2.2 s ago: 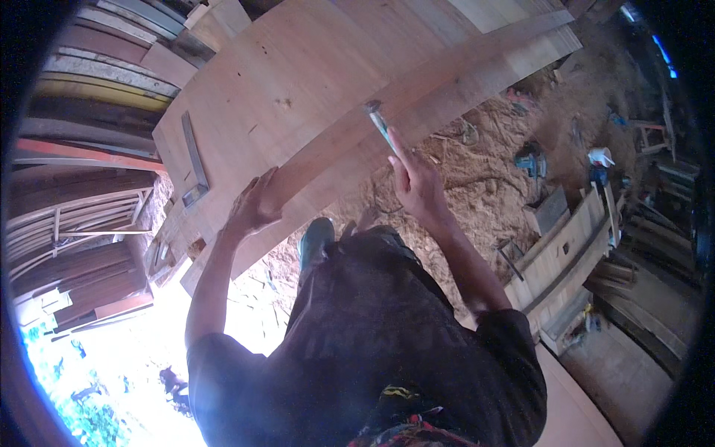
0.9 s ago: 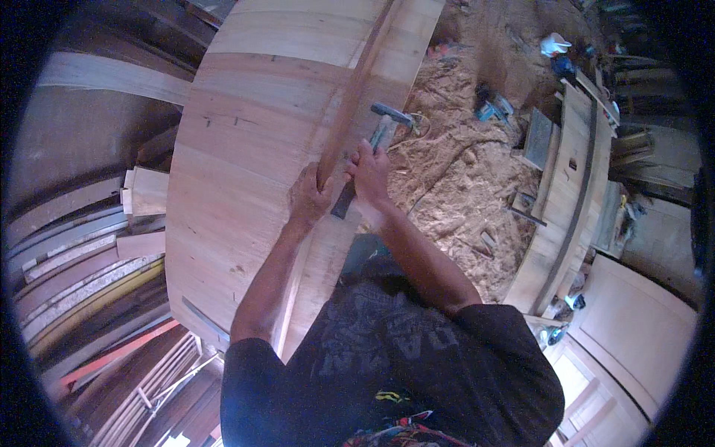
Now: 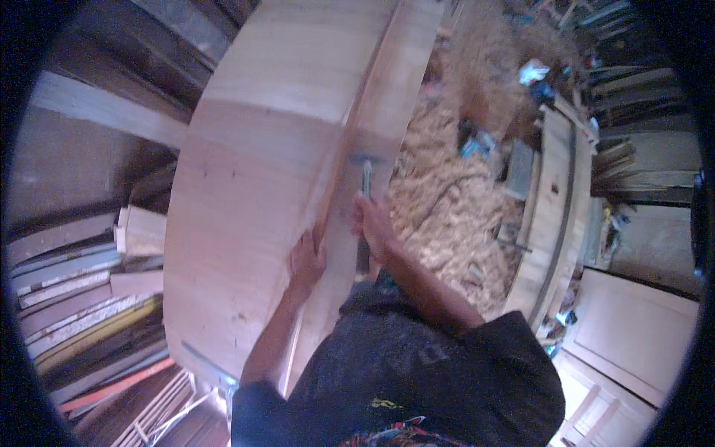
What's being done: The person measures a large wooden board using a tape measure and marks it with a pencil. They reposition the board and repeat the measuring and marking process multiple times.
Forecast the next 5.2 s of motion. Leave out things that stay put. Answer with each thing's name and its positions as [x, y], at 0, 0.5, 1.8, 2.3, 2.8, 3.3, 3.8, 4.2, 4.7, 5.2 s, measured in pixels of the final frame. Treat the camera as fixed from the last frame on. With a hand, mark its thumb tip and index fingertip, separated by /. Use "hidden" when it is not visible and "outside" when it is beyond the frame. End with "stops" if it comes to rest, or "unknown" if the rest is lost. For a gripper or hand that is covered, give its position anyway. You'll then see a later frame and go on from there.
long thin wooden strip: [335, 173] [351, 134] [363, 85] [363, 85] [330, 165] [334, 249] [257, 387] outside outside outside
hammer: [365, 201] [432, 131] [409, 42] [407, 45] [450, 99] [395, 151] [300, 250] [246, 352] [255, 414] [255, 407]
left hand: [323, 241]/[311, 233] [339, 196]/[313, 169] [368, 88]/[354, 83] [366, 88]/[352, 83] [348, 174]/[326, 164] [357, 218]/[337, 197] [270, 403]/[234, 409] outside outside [240, 444]/outside
right hand: [357, 192]/[356, 203] [425, 120]/[420, 129] [402, 42]/[400, 51] [397, 43]/[393, 52] [448, 95]/[443, 98] [417, 108]/[413, 114] [284, 242]/[293, 240] [243, 342]/[244, 338] [258, 410]/[244, 406] [263, 402]/[248, 395]

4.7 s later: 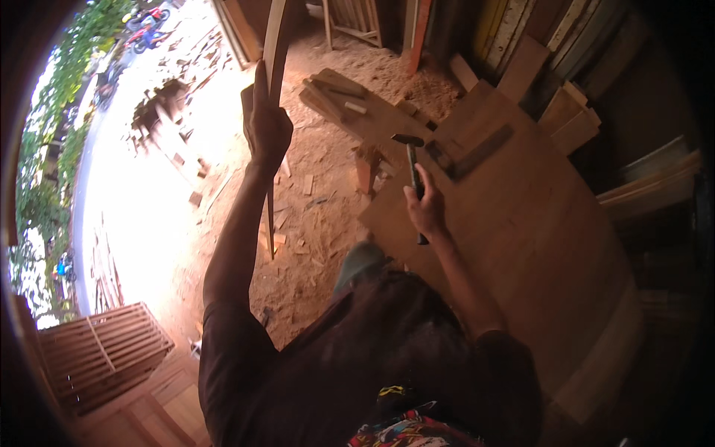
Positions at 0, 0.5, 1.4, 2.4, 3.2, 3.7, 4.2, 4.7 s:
large wooden board: [531, 263] [531, 263] [531, 263] [531, 263] [531, 263] [571, 322] [559, 311] [560, 300]
long thin wooden strip: [270, 84] [294, 58] [330, 78] [389, 16] stops
hammer: [417, 184] [386, 154] stops
metal try square: [469, 159] [469, 159] [472, 162] [371, 117] stops
left hand: [270, 106]/[262, 64] [323, 87]/[293, 61] [348, 116]/[327, 86] [328, 179]/[318, 164] [459, 207]/[463, 184] [569, 212]/[582, 199] [577, 206]/[580, 193] [586, 195]/[588, 184]
right hand: [410, 182]/[418, 162] [384, 166]/[399, 149] [443, 184]/[454, 168] [410, 216]/[417, 206] [496, 380]/[493, 376] [513, 381]/[508, 373] [505, 381]/[499, 373] [505, 374]/[499, 367]

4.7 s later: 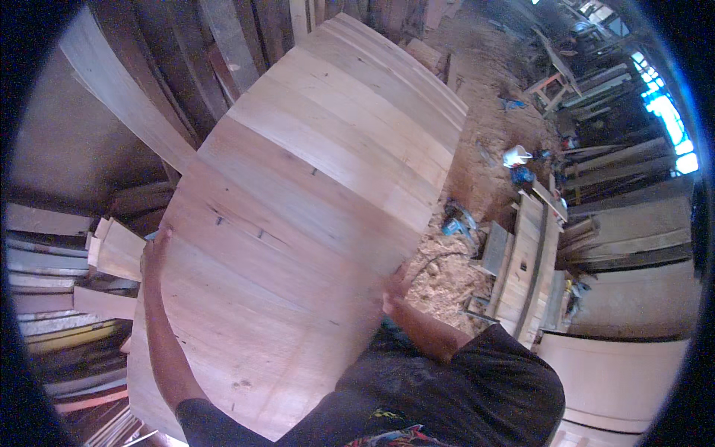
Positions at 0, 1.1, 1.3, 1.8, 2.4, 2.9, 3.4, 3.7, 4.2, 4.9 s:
large wooden board: [290, 223] [278, 217] [279, 213] [305, 237] [256, 203] [233, 200] [278, 192] [312, 191] [269, 164] [267, 216]
left hand: [166, 242]/[155, 234] [156, 247]/[125, 261] [164, 236]/[118, 253] [274, 396]/[203, 438] outside outside outside [265, 432]/[248, 395] [316, 339]/[307, 313] [355, 302]/[357, 275]
right hand: [395, 270]/[388, 274] [393, 249]/[388, 255] [405, 232]/[400, 239] [431, 175]/[426, 181] [435, 142]/[426, 143] [436, 147]/[425, 146] [498, 112]/[483, 106] [560, 80]/[540, 66] [503, 32]/[471, 18] [219, 133]/[247, 102]

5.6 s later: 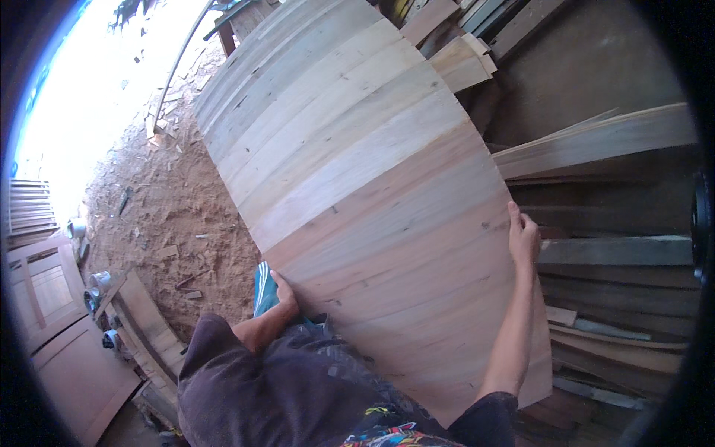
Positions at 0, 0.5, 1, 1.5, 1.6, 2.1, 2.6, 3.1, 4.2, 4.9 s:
large wooden board: [391, 223] [366, 231] [384, 234] [389, 263] [396, 257] [362, 222] [377, 219] [381, 215] [385, 228] [380, 238]
left hand: [273, 269]/[295, 276] [261, 279]/[274, 289] [242, 231]/[259, 240] [243, 214]/[252, 229] [244, 214]/[253, 226] [250, 235]/[259, 244] [270, 220]/[276, 231] [266, 227]/[274, 236] [159, 193]/[167, 196] [185, 77]/[194, 75]
right hand: [511, 201]/[513, 220] [435, 304]/[457, 298] [385, 396]/[390, 412] [376, 385]/[374, 390] [380, 382]/[378, 387] [382, 368]/[384, 371] [368, 353]/[369, 355] [362, 370]/[359, 373] [241, 220]/[246, 231] [256, 303]/[255, 296]

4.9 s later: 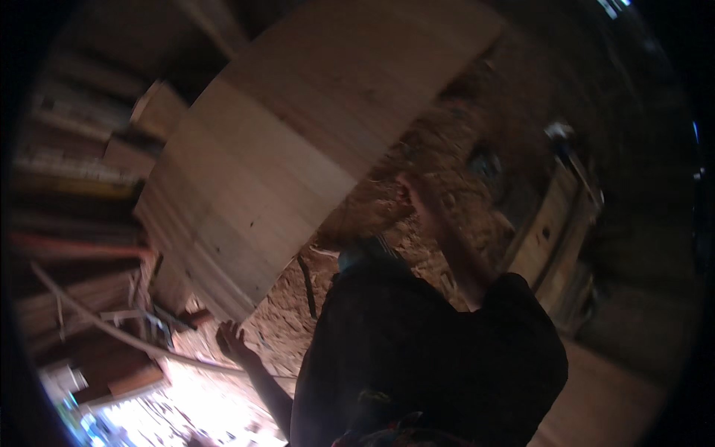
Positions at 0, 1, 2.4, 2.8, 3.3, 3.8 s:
left hand: [225, 327]/[223, 323] [366, 55]/[344, 35] [379, 59]/[358, 37] [386, 55]/[358, 37] [391, 49]/[362, 34] [416, 130]/[402, 109]
right hand: [397, 179]/[394, 186] [422, 118]/[418, 124] [412, 98]/[411, 103] [422, 101]/[421, 106] [431, 149]/[429, 154] [452, 179]/[450, 183]

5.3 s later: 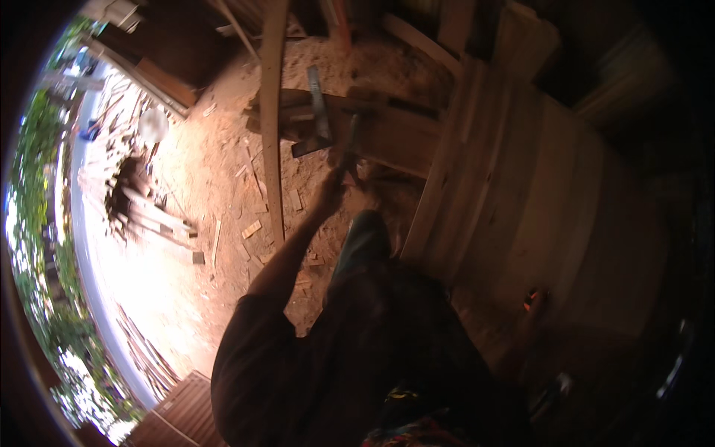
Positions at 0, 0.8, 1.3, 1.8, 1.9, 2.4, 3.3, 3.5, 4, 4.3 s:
orange and black tape measure: [533, 299] [464, 303] [474, 228] [468, 235] [468, 237] [462, 242] [461, 253] [460, 256] [472, 228] [467, 222]
short wide wooden plank: [523, 47] [523, 47] [523, 47] [523, 47] [523, 47] [515, 68] [513, 60] [513, 59] [520, 55] [544, 43]
left hand: [339, 182]/[336, 163] [309, 135]/[309, 120] [465, 55]/[467, 38] [540, 42]/[546, 27] [539, 38]/[545, 23] [544, 56]/[552, 34] unknown
right hand: [536, 280]/[529, 286] [483, 289]/[475, 292] [477, 213]/[473, 226] [460, 218]/[472, 236] [457, 222]/[470, 241] [451, 224]/[464, 245] [448, 240]/[468, 252] [447, 242]/[465, 254] [466, 213]/[475, 231] [472, 205]/[469, 219]

